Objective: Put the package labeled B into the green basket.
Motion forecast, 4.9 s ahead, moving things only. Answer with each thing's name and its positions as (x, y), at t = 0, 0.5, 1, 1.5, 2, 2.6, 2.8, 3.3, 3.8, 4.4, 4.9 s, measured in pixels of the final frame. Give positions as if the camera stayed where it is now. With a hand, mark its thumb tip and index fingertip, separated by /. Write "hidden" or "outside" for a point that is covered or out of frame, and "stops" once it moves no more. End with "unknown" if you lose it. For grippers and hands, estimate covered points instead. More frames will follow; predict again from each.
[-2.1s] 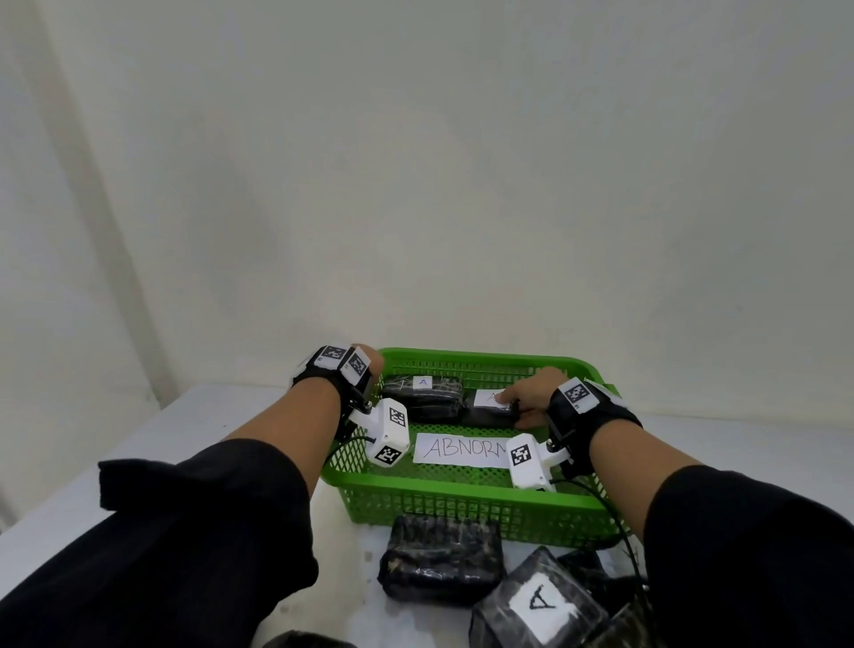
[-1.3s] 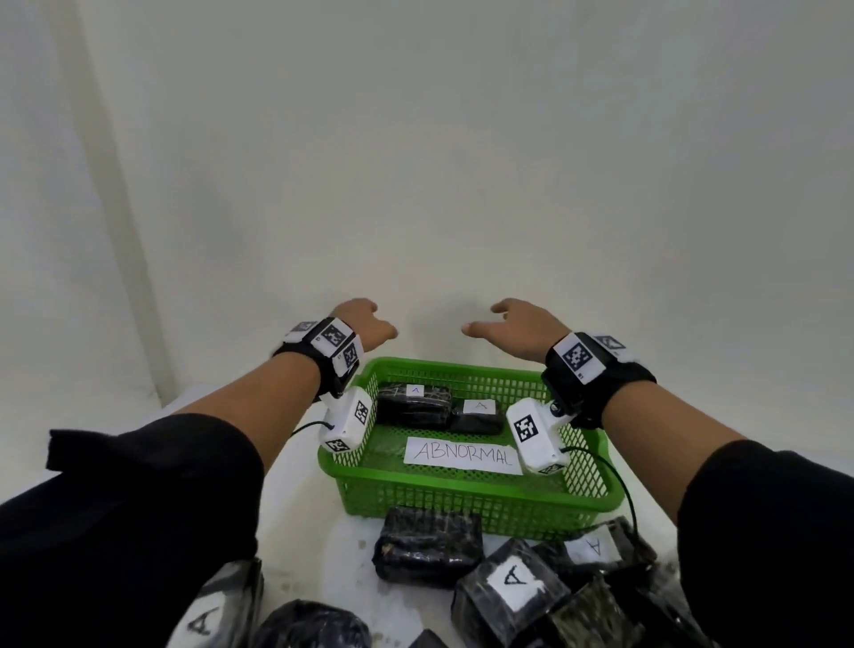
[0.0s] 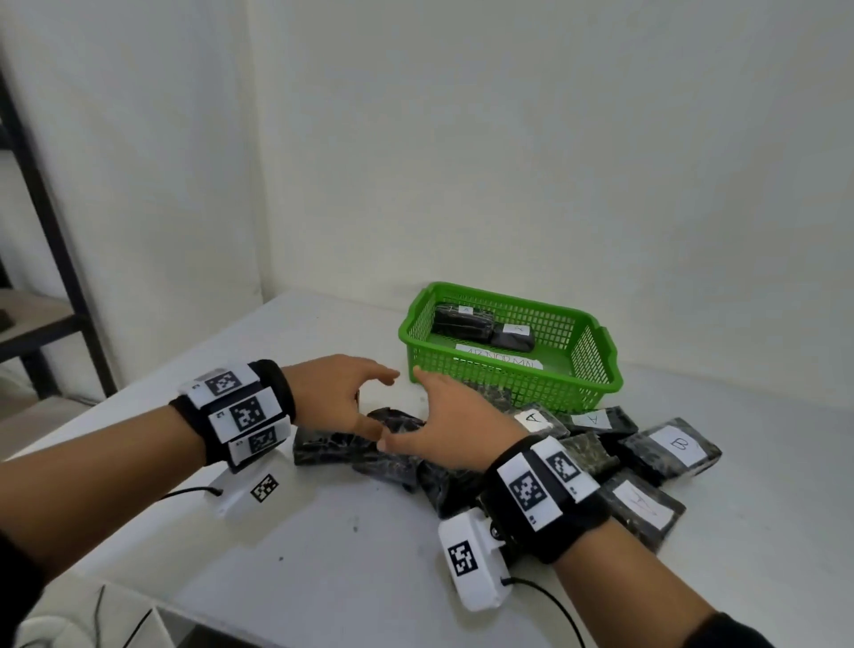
black wrapped package labeled B: (390, 445) (393, 429) (470, 365) (532, 361) (538, 371) (531, 370) (536, 381) (527, 379) (530, 383) (540, 394) (547, 401)
left hand: (392, 431)/(400, 370) (372, 461)/(399, 408) (473, 377)/(471, 356) (545, 359)/(535, 356) (551, 376)/(546, 364) (533, 377)/(531, 364) (537, 385)/(533, 368) (531, 384)/(529, 364) (537, 414)/(529, 349) (534, 417)/(535, 365) (544, 423)/(543, 370)
right hand: (379, 441)/(415, 364) (403, 467)/(409, 422) (489, 371)/(495, 349) (564, 368)/(555, 356) (574, 367)/(565, 358) (561, 381)/(551, 364) (561, 381)/(553, 361) (548, 398)/(557, 357) (561, 377)/(549, 379) (556, 385)/(557, 374) (556, 386)/(556, 375)

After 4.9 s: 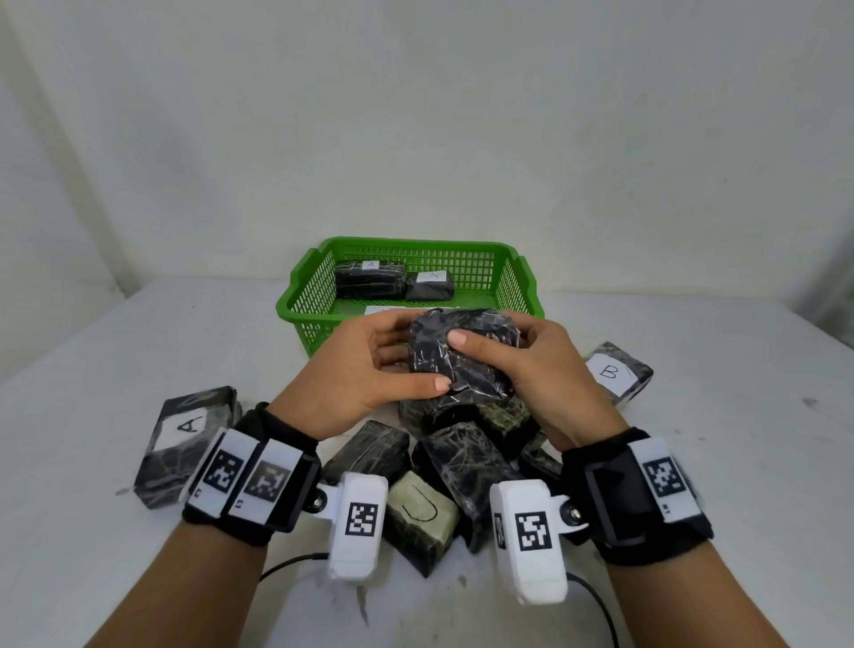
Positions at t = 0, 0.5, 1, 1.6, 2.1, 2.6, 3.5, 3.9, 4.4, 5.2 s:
black wrapped package labeled B: (464, 353) (445, 348) (442, 342) (445, 347) (445, 338) (448, 342) (443, 337) (449, 351) (443, 362) (440, 341)
left hand: (445, 389)/(440, 322) (423, 346)/(426, 320) (422, 335)/(421, 314) (421, 354)/(422, 317) (429, 376)/(424, 303) (428, 354)/(430, 313) (422, 363)/(421, 304) (440, 375)/(431, 305) (420, 360)/(426, 323) (420, 348)/(416, 316)
right hand: (453, 340)/(457, 324) (464, 359)/(463, 337) (449, 363)/(450, 330) (451, 366)/(454, 328) (469, 343)/(456, 331) (465, 342)/(463, 307) (457, 370)/(464, 302) (464, 346)/(461, 326) (450, 352)/(450, 340) (454, 361)/(461, 320)

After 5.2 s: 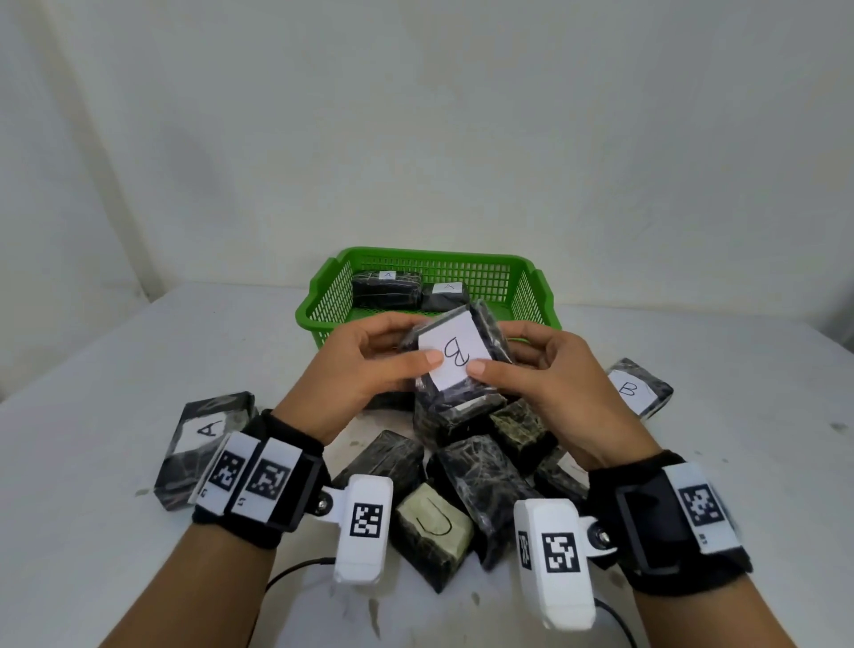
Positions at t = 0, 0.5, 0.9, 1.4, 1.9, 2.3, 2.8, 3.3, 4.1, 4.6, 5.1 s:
black wrapped package labeled B: (458, 353) (467, 345) (460, 357) (456, 355) (457, 356) (446, 348) (459, 358) (455, 346) (440, 315) (430, 283) (404, 258)
left hand: (438, 359)/(434, 328) (451, 387)/(432, 322) (450, 360)/(450, 335) (449, 365)/(446, 332) (450, 403)/(438, 310) (434, 364)/(430, 310) (456, 363)/(437, 313) (438, 370)/(435, 303) (441, 336)/(405, 289) (408, 277)/(389, 265) (398, 258)/(393, 267)
right hand: (471, 373)/(479, 333) (492, 339)/(464, 341) (472, 350)/(463, 340) (475, 374)/(463, 342) (481, 351)/(465, 353) (459, 358)/(469, 319) (479, 364)/(472, 328) (465, 382)/(479, 310) (475, 305)/(461, 313) (440, 277)/(436, 284) (423, 254)/(424, 257)

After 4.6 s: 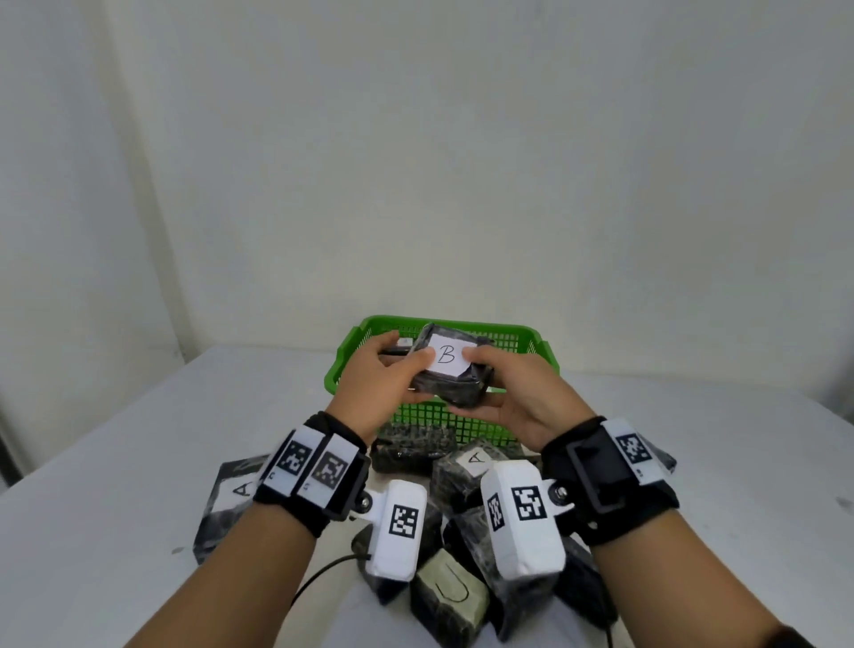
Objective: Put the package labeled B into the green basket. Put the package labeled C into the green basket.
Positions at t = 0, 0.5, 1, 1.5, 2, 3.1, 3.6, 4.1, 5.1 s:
black wrapped package labeled B: (451, 363) (428, 340) (407, 340) (393, 362) (385, 365) stops
left hand: (430, 355)/(413, 342) (421, 337)/(415, 343) (375, 324)/(359, 327) (362, 335)/(358, 338) (361, 337)/(352, 340) (376, 315)/(364, 311) (426, 433)/(416, 379) (447, 565)/(452, 471) (428, 631)/(459, 558)
right hand: (459, 356)/(454, 361) (442, 333)/(444, 336) (421, 339)/(421, 343) (403, 359)/(413, 362) (399, 358)/(407, 362) (387, 317)/(410, 284) (433, 421)/(467, 354) (454, 523)/(491, 429) (442, 625)/(462, 581)

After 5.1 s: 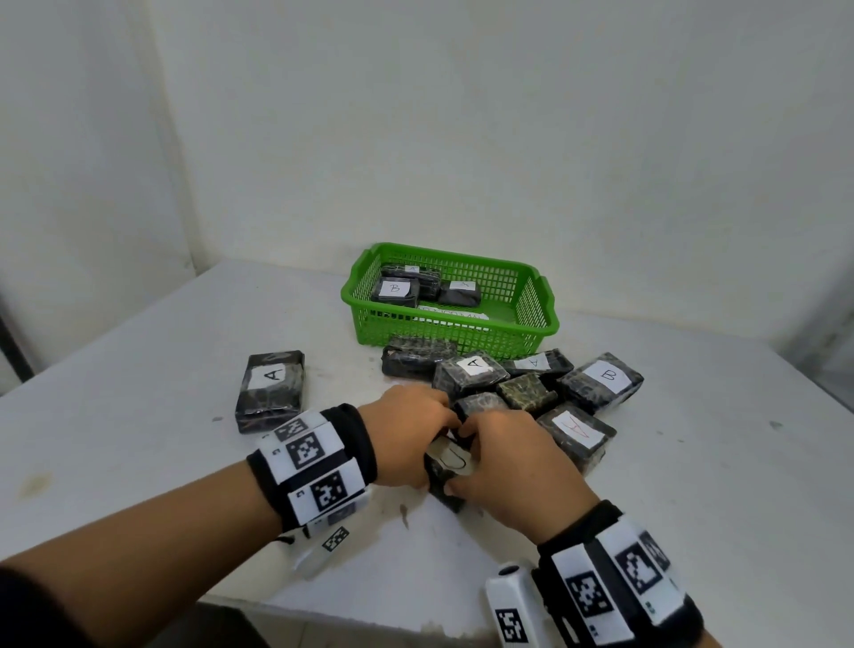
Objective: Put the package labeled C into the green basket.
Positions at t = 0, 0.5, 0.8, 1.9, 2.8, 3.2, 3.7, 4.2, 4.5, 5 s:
small dark package with cream label C: (450, 469) (460, 406) (460, 352) (464, 335) (474, 329) (476, 333) (474, 329) (471, 330) (471, 326) (471, 335)
left hand: (433, 480)/(458, 435) (448, 426)/(454, 394) (448, 357)/(456, 328) (448, 328)/(454, 316) (459, 350)/(466, 303) (462, 354)/(471, 306) (461, 351)/(468, 303) (456, 351)/(465, 304) (455, 349)/(464, 301) (457, 356)/(468, 309)
right hand: (444, 475)/(461, 449) (455, 424)/(464, 388) (460, 359)/(467, 332) (471, 337)/(471, 324) (486, 317)/(469, 323) (469, 335)/(467, 324) (472, 327)/(467, 322) (476, 328)/(473, 325) (472, 341)/(472, 326) (459, 329)/(467, 325)

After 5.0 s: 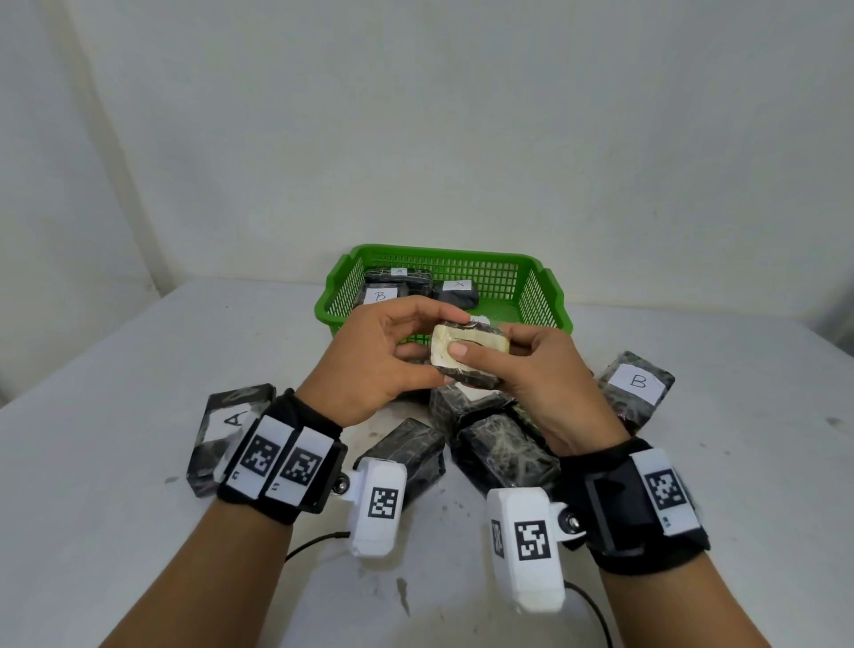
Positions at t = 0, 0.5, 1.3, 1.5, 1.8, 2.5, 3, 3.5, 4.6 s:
small dark package with cream label C: (470, 353) (462, 337) (464, 345) (465, 356) (461, 347) (467, 339) (469, 344) (477, 353) (469, 336)
left hand: (454, 383)/(463, 324) (457, 362)/(457, 303) (453, 375)/(459, 321) (465, 381)/(469, 327) (450, 371)/(454, 320) (471, 373)/(462, 299) (474, 374)/(465, 321) (480, 384)/(471, 330) (460, 361)/(463, 299)
right hand: (454, 349)/(463, 340) (479, 347)/(483, 314) (476, 351)/(473, 327) (462, 347)/(464, 330) (474, 350)/(473, 335) (492, 340)/(484, 325) (481, 338)/(476, 335) (477, 342)/(470, 333) (476, 351)/(494, 312)

